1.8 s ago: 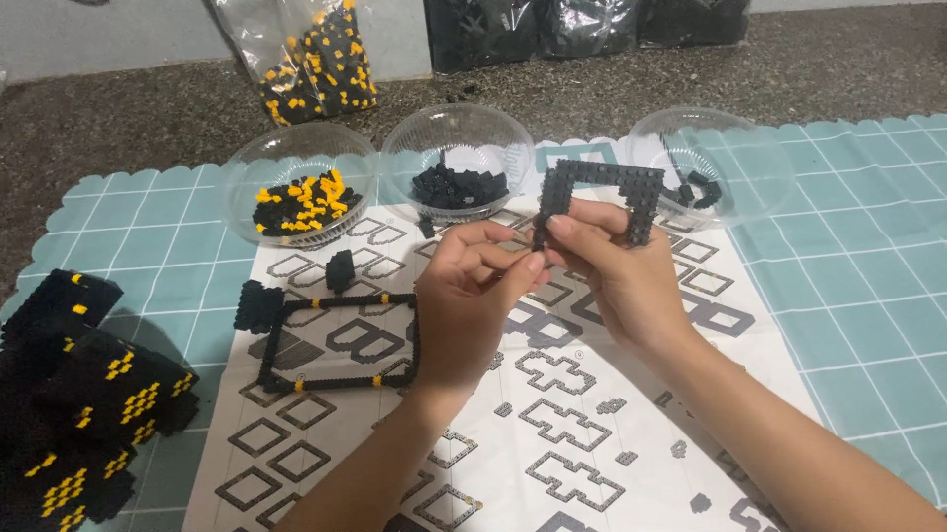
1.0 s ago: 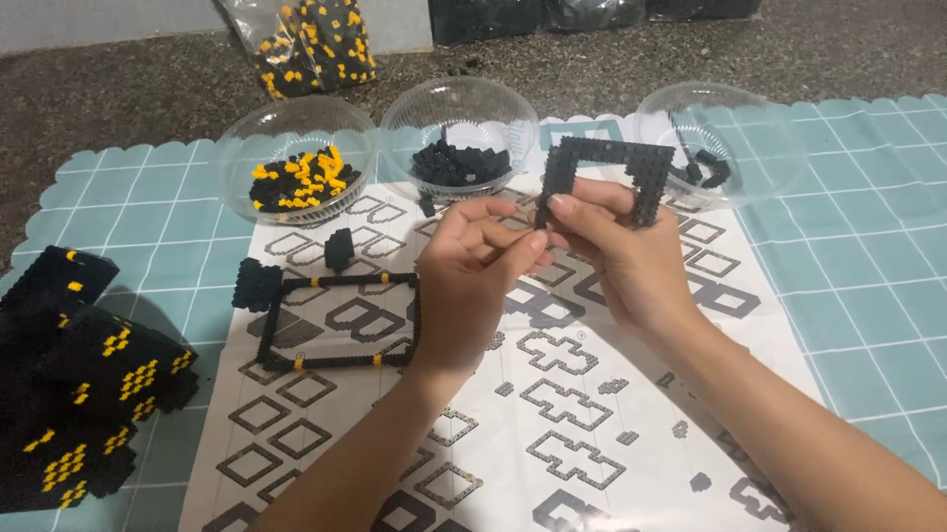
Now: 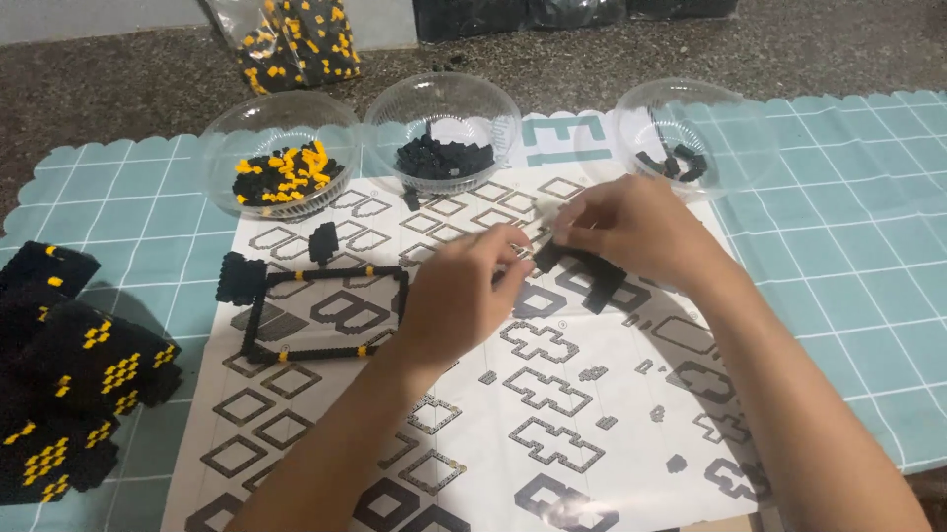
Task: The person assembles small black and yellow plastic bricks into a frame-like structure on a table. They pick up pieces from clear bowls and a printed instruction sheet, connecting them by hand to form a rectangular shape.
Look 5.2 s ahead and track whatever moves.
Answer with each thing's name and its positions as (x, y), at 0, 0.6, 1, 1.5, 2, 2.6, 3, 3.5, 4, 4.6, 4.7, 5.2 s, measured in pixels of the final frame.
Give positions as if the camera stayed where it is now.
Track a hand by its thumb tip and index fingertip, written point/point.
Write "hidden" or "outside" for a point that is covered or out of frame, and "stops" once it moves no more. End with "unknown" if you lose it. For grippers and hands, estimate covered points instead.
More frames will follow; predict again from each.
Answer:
U-shaped black brick frame: (574, 262) (569, 257) (567, 257) (566, 257) (570, 256) (574, 263) (581, 258) (582, 230) (580, 222) (559, 185) stops
small white mallet: (530, 238) (482, 211) (489, 265) (490, 266) (496, 259) (521, 212) (554, 226) stops
left hand: (525, 266)/(528, 244) (442, 253)/(455, 233) (432, 345)/(467, 277) (439, 331)/(460, 284) (440, 328)/(461, 273) (465, 248)/(470, 221) (490, 241)/(496, 218) (528, 251)/(533, 230) (548, 270)/(527, 236) (513, 231)/(518, 216) stops
right hand: (566, 246)/(558, 232) (566, 262)/(550, 247) (552, 261)/(553, 246) (553, 261)/(552, 248) (552, 260)/(554, 250) (585, 260)/(577, 238) (577, 267)/(565, 234) (579, 225)/(581, 190) (577, 214)/(582, 177) (588, 167)/(572, 164) (587, 170)/(574, 166) (595, 168)/(582, 158)

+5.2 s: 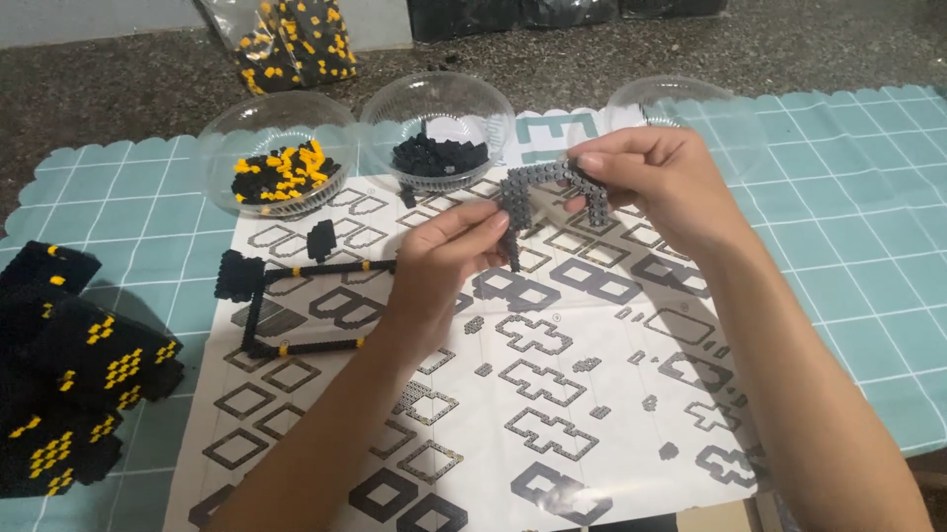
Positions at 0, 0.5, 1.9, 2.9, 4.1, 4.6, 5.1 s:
U-shaped black brick frame: (545, 179) (527, 209) (325, 132) (283, 116) (521, 244) (492, 198) (538, 255)
narrow black brick strip: (407, 197) (407, 197) (407, 197) (401, 189) (400, 199) (492, 184) (580, 182)
left hand: (505, 219)/(510, 212) (522, 216)/(536, 229) (295, 168)/(329, 192) (250, 163)/(298, 165) (462, 274)/(474, 256) (458, 229)/(469, 219) (531, 266)/(527, 232)
right hand: (585, 163)/(574, 154) (558, 191)/(545, 177) (465, 175)/(458, 175) (410, 213)/(394, 208) (439, 248)/(392, 203) (476, 181)/(466, 190) (570, 193)/(553, 203)

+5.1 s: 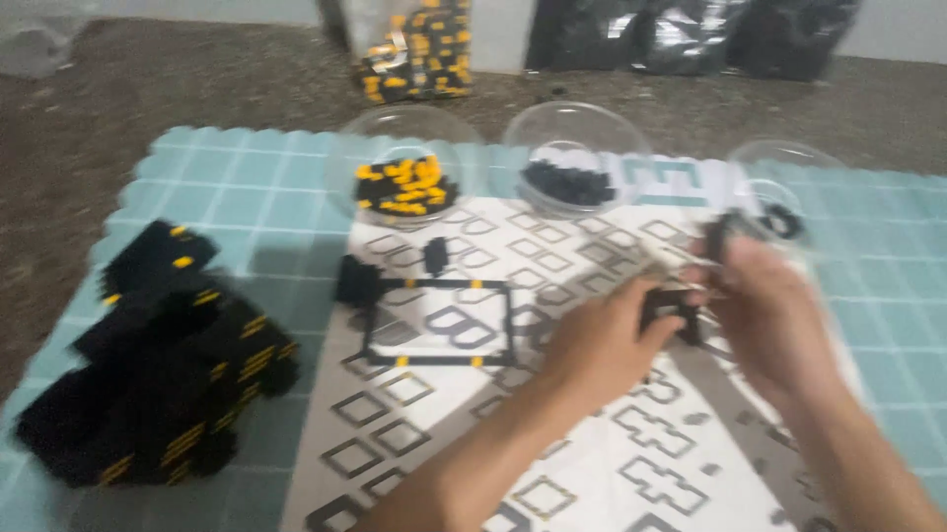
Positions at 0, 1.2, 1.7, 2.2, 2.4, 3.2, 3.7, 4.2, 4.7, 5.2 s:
U-shaped black brick frame: (669, 304) (650, 327) stops
narrow black brick strip: (721, 239) (675, 267) (672, 262) (676, 277) (677, 279) (690, 264) (694, 270) (676, 276) (666, 286) (666, 282)
small black brick block: (435, 253) (435, 253) (435, 253) (435, 253) (435, 253) (435, 253) (495, 235) (638, 259) (643, 259) (647, 260)
left hand: (676, 318)/(661, 280) (654, 268)/(648, 244) (651, 270)/(651, 248) (659, 283)/(665, 256) (662, 289)/(668, 258) (571, 268)/(590, 236) (499, 251)/(499, 219) (630, 287)/(635, 220) (622, 293)/(630, 220) (626, 298)/(634, 222)
right hand: (726, 253)/(699, 257) (670, 281)/(655, 263) (667, 286)/(672, 261) (657, 298)/(688, 256) (657, 294)/(691, 255) (692, 272)/(694, 244) (695, 273)/(692, 240) (683, 280)/(669, 246) (675, 287)/(659, 252) (679, 285)/(660, 256)

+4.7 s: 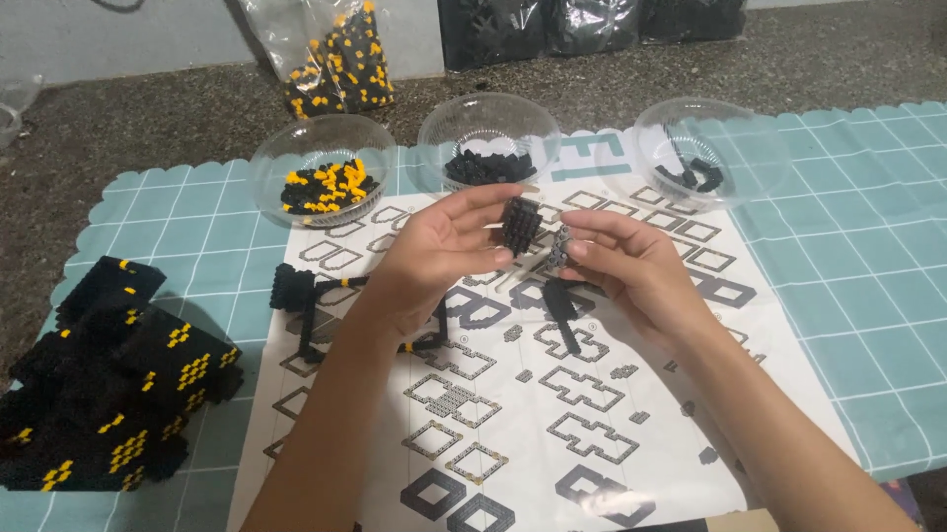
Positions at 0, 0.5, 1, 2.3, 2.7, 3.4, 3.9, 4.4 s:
narrow black brick strip: (558, 248) (559, 245) (563, 235) (577, 220) (570, 223) (565, 231) (581, 218) (577, 241)
small black brick block: (519, 225) (525, 225) (528, 222) (547, 240) (524, 231) (429, 228) (431, 252) (431, 252)
left hand: (506, 259)/(513, 192) (514, 264)/(519, 193) (537, 259)/(534, 191) (555, 283)/(539, 202) (540, 255)/(535, 213) (428, 229)/(442, 216) (516, 224)/(532, 219) (555, 251)/(554, 243)
right hand: (573, 250)/(561, 220) (578, 247)/(564, 224) (572, 249)/(549, 245) (590, 235)/(564, 242) (572, 241)/(574, 243) (581, 244)/(568, 250) (602, 231)/(587, 204) (612, 241)/(603, 205)

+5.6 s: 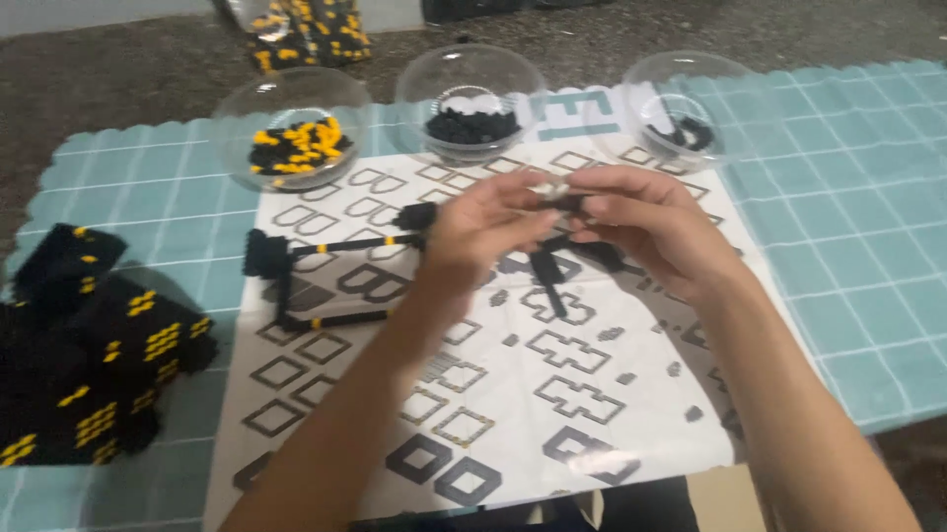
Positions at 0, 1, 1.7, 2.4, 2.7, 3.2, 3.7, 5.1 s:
narrow black brick strip: (565, 204) (557, 202) (575, 177) (560, 184) (563, 185) (553, 185) (553, 181) (548, 206)
wide ridged black brick block: (266, 254) (266, 254) (510, 153) (528, 194) (433, 181) (395, 195) (405, 200) (491, 197)
left hand: (555, 218)/(544, 179) (395, 216)/(338, 180) (502, 178)/(514, 122) (484, 192)/(526, 146) (398, 174)/(425, 149) (365, 177)/(381, 172) (385, 213)/(388, 177) (498, 234)/(489, 172)
right hand: (593, 203)/(568, 180) (562, 231)/(539, 183) (579, 205)/(557, 162) (570, 212)/(551, 166) (573, 208)/(551, 157) (575, 201)/(548, 177) (577, 194)/(550, 172) (541, 233)/(521, 205)

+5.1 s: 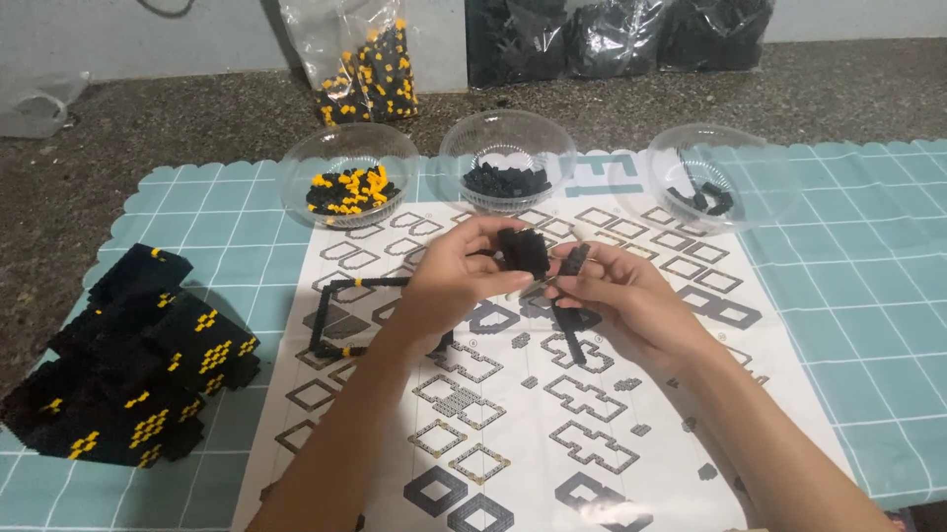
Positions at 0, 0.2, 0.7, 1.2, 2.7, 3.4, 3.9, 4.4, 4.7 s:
narrow black brick strip: (574, 262) (579, 260) (587, 258) (593, 257) (642, 230) (588, 289) (608, 320) (594, 297) (586, 292)
wide ridged black brick block: (522, 251) (526, 251) (526, 252) (535, 254) (440, 226) (431, 245) stops
left hand: (527, 285)/(521, 228) (531, 283)/(523, 228) (538, 274)/(524, 233) (526, 255)/(527, 235) (448, 252)/(448, 192) (576, 299)/(588, 273) (588, 311)/(598, 300) (576, 302)/(576, 270) (576, 308)/(572, 266)
right hand: (566, 287)/(549, 259) (568, 283)/(552, 255) (568, 275)/(553, 245) (575, 273)/(558, 235) (619, 231)/(600, 219) (591, 304)/(575, 306) (631, 298)/(592, 332) (617, 316)/(590, 276) (609, 319)/(584, 270)

